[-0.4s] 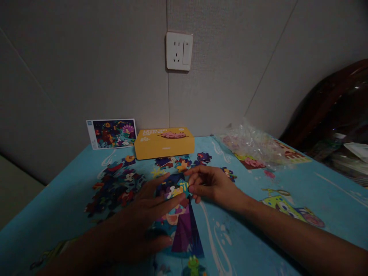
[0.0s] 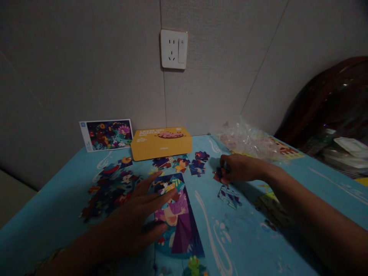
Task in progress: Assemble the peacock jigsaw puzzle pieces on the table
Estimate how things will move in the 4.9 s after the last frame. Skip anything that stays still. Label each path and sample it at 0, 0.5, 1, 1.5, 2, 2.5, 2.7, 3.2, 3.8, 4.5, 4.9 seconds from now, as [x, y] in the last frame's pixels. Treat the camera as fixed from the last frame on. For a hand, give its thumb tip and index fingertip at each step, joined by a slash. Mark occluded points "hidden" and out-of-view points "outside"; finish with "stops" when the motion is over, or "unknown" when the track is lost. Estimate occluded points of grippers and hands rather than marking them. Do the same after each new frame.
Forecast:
teal and yellow striped puzzle piece: [177, 185] [177, 181] [182, 180] [211, 165] hidden hidden hidden hidden hidden hidden hidden
purple and orange puzzle piece: [222, 172] [222, 152] [183, 167] hidden hidden hidden hidden hidden hidden hidden hidden
navy puzzle piece with red patch: [110, 169] [110, 169] [110, 169] [110, 169] [110, 169] hidden hidden hidden hidden [112, 171] [124, 167]
left hand: [159, 219]/[177, 191] [158, 218]/[175, 190] [159, 232]/[179, 190] [158, 220]/[172, 182] [159, 204]/[163, 178] [162, 194]/[163, 171] [160, 195]/[157, 171] [126, 179]/[131, 167] [124, 172]/[126, 173] [115, 168]/[102, 170] [120, 161]/[116, 163]
right hand: [225, 181]/[222, 169] [222, 150]/[228, 155] [192, 183]/[185, 170] [211, 166]/[205, 163] [197, 174]/[192, 163] [187, 179]/[180, 171] [188, 177]/[183, 171] [192, 181]/[184, 171] stops

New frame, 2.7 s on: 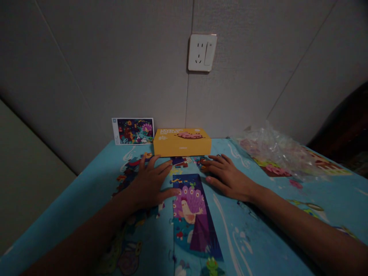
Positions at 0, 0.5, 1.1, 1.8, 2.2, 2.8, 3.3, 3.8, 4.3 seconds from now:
navy puzzle piece with red patch: hidden hidden hidden [134, 164] [145, 161] [123, 175] hidden hidden hidden
left hand: [177, 192]/[174, 169] [147, 173]/[152, 162] [146, 165]/[147, 167] [137, 162]/[127, 162] [144, 156]/[139, 157] [125, 179]/[115, 182] [127, 203]/[124, 189] [140, 194]/[134, 180] [149, 174]/[151, 160]
right hand: [207, 179]/[201, 172] [209, 183]/[202, 172] [209, 183]/[201, 172] [209, 185]/[201, 172] stops

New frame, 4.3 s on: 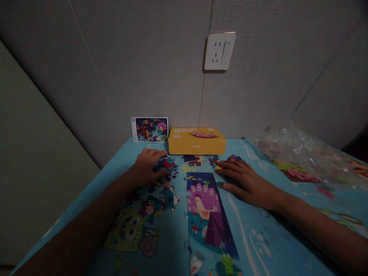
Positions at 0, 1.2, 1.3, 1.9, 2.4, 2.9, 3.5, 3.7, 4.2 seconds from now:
blue patterned puzzle piece: hidden [177, 167] [177, 167] [162, 164] [158, 157] [152, 161] hidden hidden hidden
left hand: [164, 169]/[166, 156] [168, 172]/[173, 161] [167, 170]/[172, 158] [165, 170]/[165, 159] [161, 161]/[159, 153] [156, 161]/[149, 159] [188, 180]/[193, 164] [187, 177]/[189, 165] [184, 167]/[181, 147]
right hand: [223, 185]/[215, 171] [223, 186]/[215, 171] [223, 186]/[215, 172] [223, 186]/[215, 171] [223, 186]/[215, 171] [222, 187]/[215, 172] [220, 184]/[215, 171] [220, 185]/[215, 172] [220, 177]/[216, 160]

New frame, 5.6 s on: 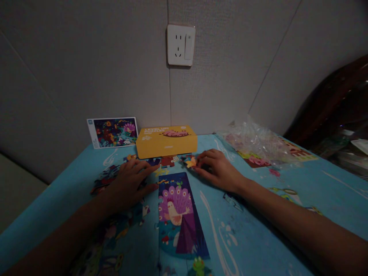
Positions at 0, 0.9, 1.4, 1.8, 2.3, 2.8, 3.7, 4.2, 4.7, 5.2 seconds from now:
right hand: [197, 169]/[198, 169] [207, 155]/[205, 158] [201, 165]/[199, 167] [220, 167]/[218, 161] [212, 158]/[211, 159] [219, 159]/[220, 161] [212, 155]/[209, 147] [214, 163]/[210, 150] [230, 148]/[225, 145] [219, 164]/[220, 160]

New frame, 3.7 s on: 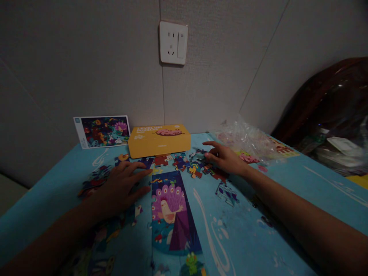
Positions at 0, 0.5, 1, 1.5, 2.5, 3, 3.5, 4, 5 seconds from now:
red-brown puzzle piece: [219, 176] [219, 176] [219, 176] [219, 176] [219, 165] hidden hidden hidden hidden
left hand: [147, 186]/[152, 172] [147, 187]/[152, 173] [147, 187]/[152, 173] [148, 187]/[151, 173] [143, 184]/[148, 174] [126, 219]/[139, 180] [112, 174]/[117, 175] [105, 175]/[101, 180] [112, 206]/[112, 191]
right hand: [205, 153]/[202, 145] [207, 161]/[203, 148] [223, 146]/[217, 143] [211, 162]/[213, 158] [222, 172]/[229, 169] [219, 188]/[227, 179] unknown

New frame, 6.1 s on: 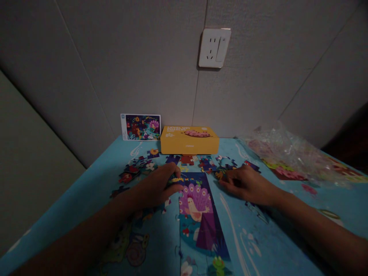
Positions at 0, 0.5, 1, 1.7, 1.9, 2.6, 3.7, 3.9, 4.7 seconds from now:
left hand: [177, 184]/[177, 179] [165, 188]/[174, 179] [163, 186]/[175, 178] [160, 180]/[172, 172] [158, 176]/[169, 169] [168, 184]/[176, 180] [169, 184]/[177, 184] [168, 185]/[176, 176] [168, 185]/[174, 182]
right hand: [220, 183]/[235, 189] [219, 183]/[234, 190] [219, 184]/[234, 189] [220, 184]/[235, 190] [220, 183]/[235, 190] [219, 184]/[234, 190] [219, 184]/[234, 190] [219, 185]/[234, 190] [216, 203]/[217, 203]

